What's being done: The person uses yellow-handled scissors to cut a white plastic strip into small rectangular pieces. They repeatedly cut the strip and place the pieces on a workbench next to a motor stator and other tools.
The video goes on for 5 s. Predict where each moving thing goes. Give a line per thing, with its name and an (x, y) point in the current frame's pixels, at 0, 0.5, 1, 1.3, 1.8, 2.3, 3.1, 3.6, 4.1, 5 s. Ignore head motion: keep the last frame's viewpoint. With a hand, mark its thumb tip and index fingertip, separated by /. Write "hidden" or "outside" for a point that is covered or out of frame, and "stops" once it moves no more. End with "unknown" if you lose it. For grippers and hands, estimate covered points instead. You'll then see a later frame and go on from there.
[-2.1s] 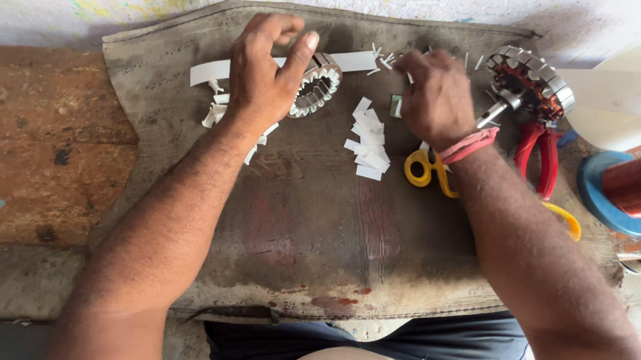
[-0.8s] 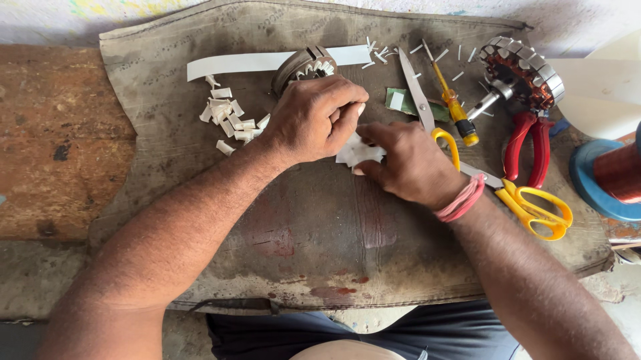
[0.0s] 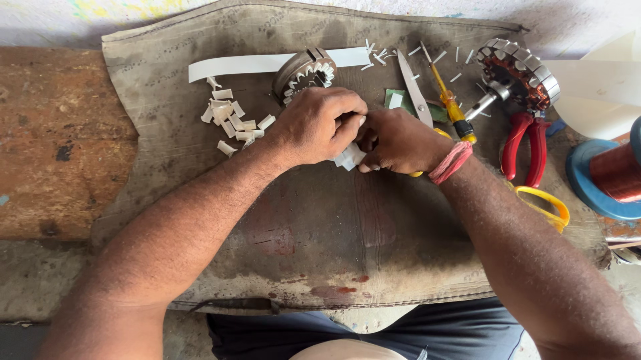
stack of white plastic pieces: (351, 157) (384, 118) (364, 110) (369, 114) (364, 113) (366, 115) (375, 120) (378, 131) (373, 109) (358, 88)
left hand: (359, 118)/(360, 115) (372, 111)/(370, 97) (368, 111)/(362, 112) (368, 114)/(367, 114) (365, 107)/(367, 100) (366, 116)/(371, 58) (368, 120)/(370, 71) (374, 126)/(367, 128) (371, 113)/(363, 114) (360, 93)/(346, 98)
right hand: (362, 170)/(363, 139) (383, 110)/(389, 100) (373, 135)/(382, 88) (362, 134)/(366, 92) (356, 140)/(367, 101) (367, 135)/(370, 98) (376, 132)/(374, 119) (388, 132)/(390, 114) (373, 135)/(380, 95) (365, 169)/(365, 153)

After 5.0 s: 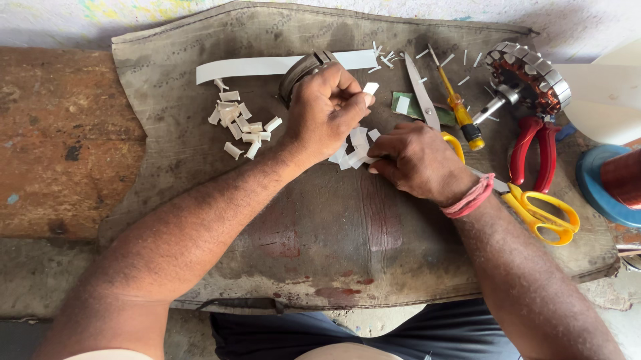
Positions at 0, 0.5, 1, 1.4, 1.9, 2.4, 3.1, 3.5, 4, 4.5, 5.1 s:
stack of white plastic pieces: (370, 90) (371, 93) (376, 99) (368, 96) (375, 107) (372, 109) (375, 116) (383, 116) (364, 60) (339, 48) (347, 60)
left hand: (369, 95)/(354, 100) (369, 99)/(357, 102) (373, 106)/(365, 110) (369, 101)/(360, 107) (376, 106)/(371, 110) (374, 110)/(369, 111) (378, 109)/(370, 114) (381, 110)/(377, 113) (358, 77)/(353, 78) (334, 56)/(329, 59) (344, 69)/(338, 72)
right hand: (371, 171)/(372, 155) (395, 145)/(391, 136) (401, 106)/(406, 95) (403, 101)/(414, 94) (372, 131)/(384, 91) (364, 139)/(382, 105) (361, 137)/(388, 98) (365, 136)/(392, 99) (385, 120)/(403, 85) (333, 148)/(321, 120) (375, 144)/(345, 114)

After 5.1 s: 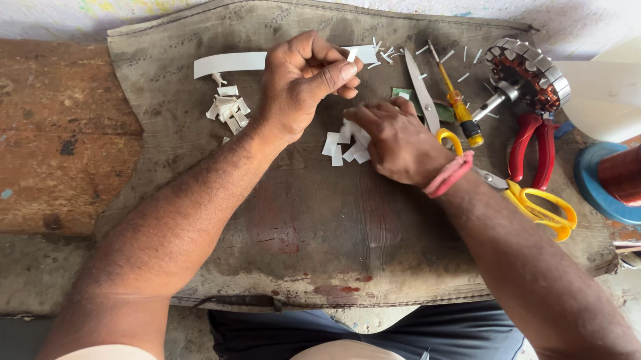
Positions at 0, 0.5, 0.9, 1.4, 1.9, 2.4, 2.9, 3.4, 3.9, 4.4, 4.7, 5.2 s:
stack of white plastic pieces: (352, 56) (361, 64) (369, 70) (373, 78) (388, 96) (386, 93) (384, 96) (374, 77) (378, 78) (377, 81) (376, 80) (375, 89)
left hand: (349, 66)/(342, 69) (357, 74)/(347, 76) (363, 80)/(354, 82) (369, 85)/(357, 90) (384, 104)/(373, 106) (381, 102)/(376, 105) (379, 101)/(374, 103) (375, 88)/(366, 91) (374, 90)/(361, 94) (375, 92)/(360, 95) (375, 92)/(361, 94) (380, 98)/(366, 101)
right hand: (379, 142)/(349, 111) (379, 163)/(362, 127) (372, 171)/(357, 131) (367, 166)/(363, 150) (403, 107)/(415, 100) (383, 108)/(389, 103) (362, 126)/(385, 99) (371, 129)/(393, 100) (350, 166)/(344, 149) (353, 166)/(351, 156) (357, 161)/(353, 150) (399, 96)/(412, 92)

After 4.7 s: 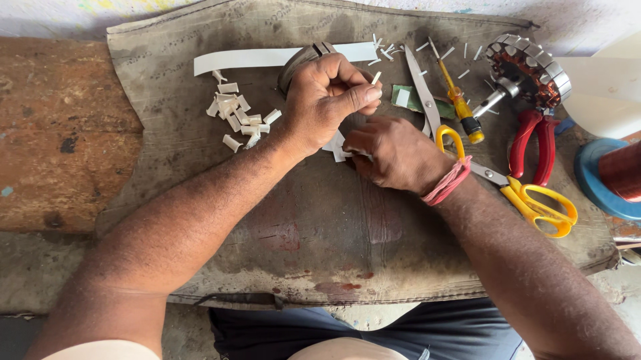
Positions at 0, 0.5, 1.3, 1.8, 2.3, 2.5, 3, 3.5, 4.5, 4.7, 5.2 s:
stack of white plastic pieces: (376, 79) (374, 88) (383, 99) (376, 93) (367, 100) (367, 105) (373, 108) (373, 110) (384, 106) (383, 103) (389, 97)
left hand: (374, 91)/(360, 93) (379, 97)/(366, 100) (390, 114)/(372, 108) (379, 103)/(366, 102) (365, 104)/(361, 99) (365, 105)/(362, 101) (369, 106)/(366, 101) (370, 106)/(367, 102) (377, 103)/(373, 103) (376, 103)/(375, 99) (380, 106)/(377, 104)
right hand: (356, 160)/(352, 149) (398, 95)/(410, 91) (392, 100)/(395, 98) (391, 113)/(390, 89) (357, 132)/(374, 89) (349, 142)/(373, 76) (362, 130)/(379, 85) (359, 131)/(379, 84) (375, 121)/(392, 95) (373, 124)/(392, 89) (387, 126)/(399, 88)

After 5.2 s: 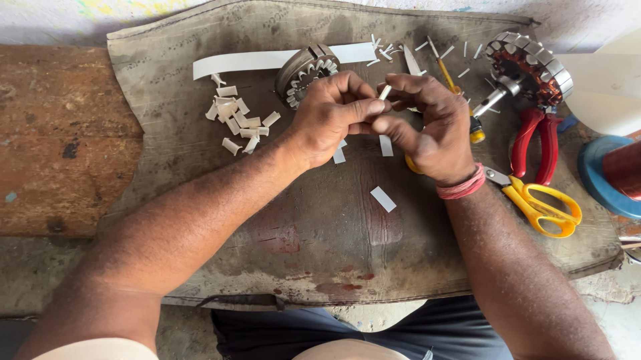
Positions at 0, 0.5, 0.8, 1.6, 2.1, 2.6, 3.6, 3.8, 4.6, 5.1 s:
stack of white plastic pieces: (384, 94) (384, 92) (371, 77) (371, 88) (379, 107) (381, 104) (373, 98) (373, 96) (351, 50) (357, 64)
small white plastic piece: (386, 146) (386, 146) (384, 142) (383, 151) (376, 118) hidden hidden hidden hidden hidden
small white plastic piece: (383, 199) (383, 199) (383, 199) (383, 199) (383, 199) (383, 199) (392, 189) (389, 116) hidden hidden
left hand: (375, 103)/(373, 101) (377, 103)/(371, 103) (364, 85)/(360, 85) (366, 96)/(364, 95) (377, 108)/(375, 108) (374, 104)/(374, 103) (369, 99)/(367, 97) (368, 97)/(368, 95) (344, 59)/(341, 52) (352, 72)/(351, 65)
right hand: (381, 123)/(392, 84) (391, 100)/(401, 76) (387, 154)/(381, 127) (389, 144)/(385, 136) (387, 113)/(389, 107) (389, 106)/(396, 100) (388, 179)/(397, 172) (400, 113)/(403, 106) (327, 135)/(349, 118) (340, 147)/(343, 134)

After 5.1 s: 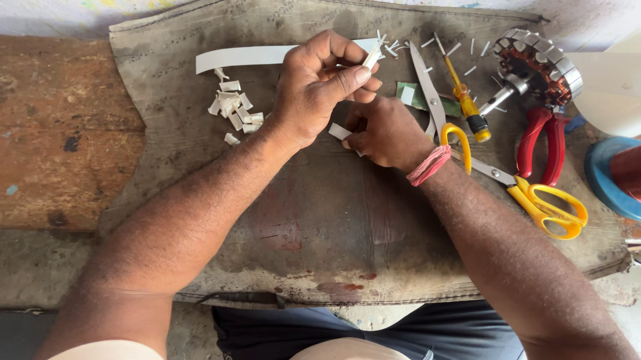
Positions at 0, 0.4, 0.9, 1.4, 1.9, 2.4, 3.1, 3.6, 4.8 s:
stack of white plastic pieces: (371, 60) (371, 62) (373, 68) (375, 76) (369, 81) (372, 88) (380, 97) (380, 93) (385, 96)
small white plastic piece: (340, 132) (339, 134) (400, 64) hidden hidden hidden hidden hidden hidden
left hand: (365, 68)/(364, 61) (365, 69)/(365, 62) (369, 77)/(368, 67) (370, 81)/(370, 73) (363, 79)/(364, 69) (370, 85)/(368, 60) (368, 99)/(362, 34) (370, 98)/(353, 40) (375, 99)/(374, 99)
right hand: (349, 144)/(352, 131) (350, 143)/(356, 136) (405, 71)/(414, 72) (377, 81)/(385, 86) (374, 107)/(383, 74) (365, 115)/(381, 59) (380, 107)/(382, 76) (372, 107)/(382, 64) (388, 108)/(395, 98)

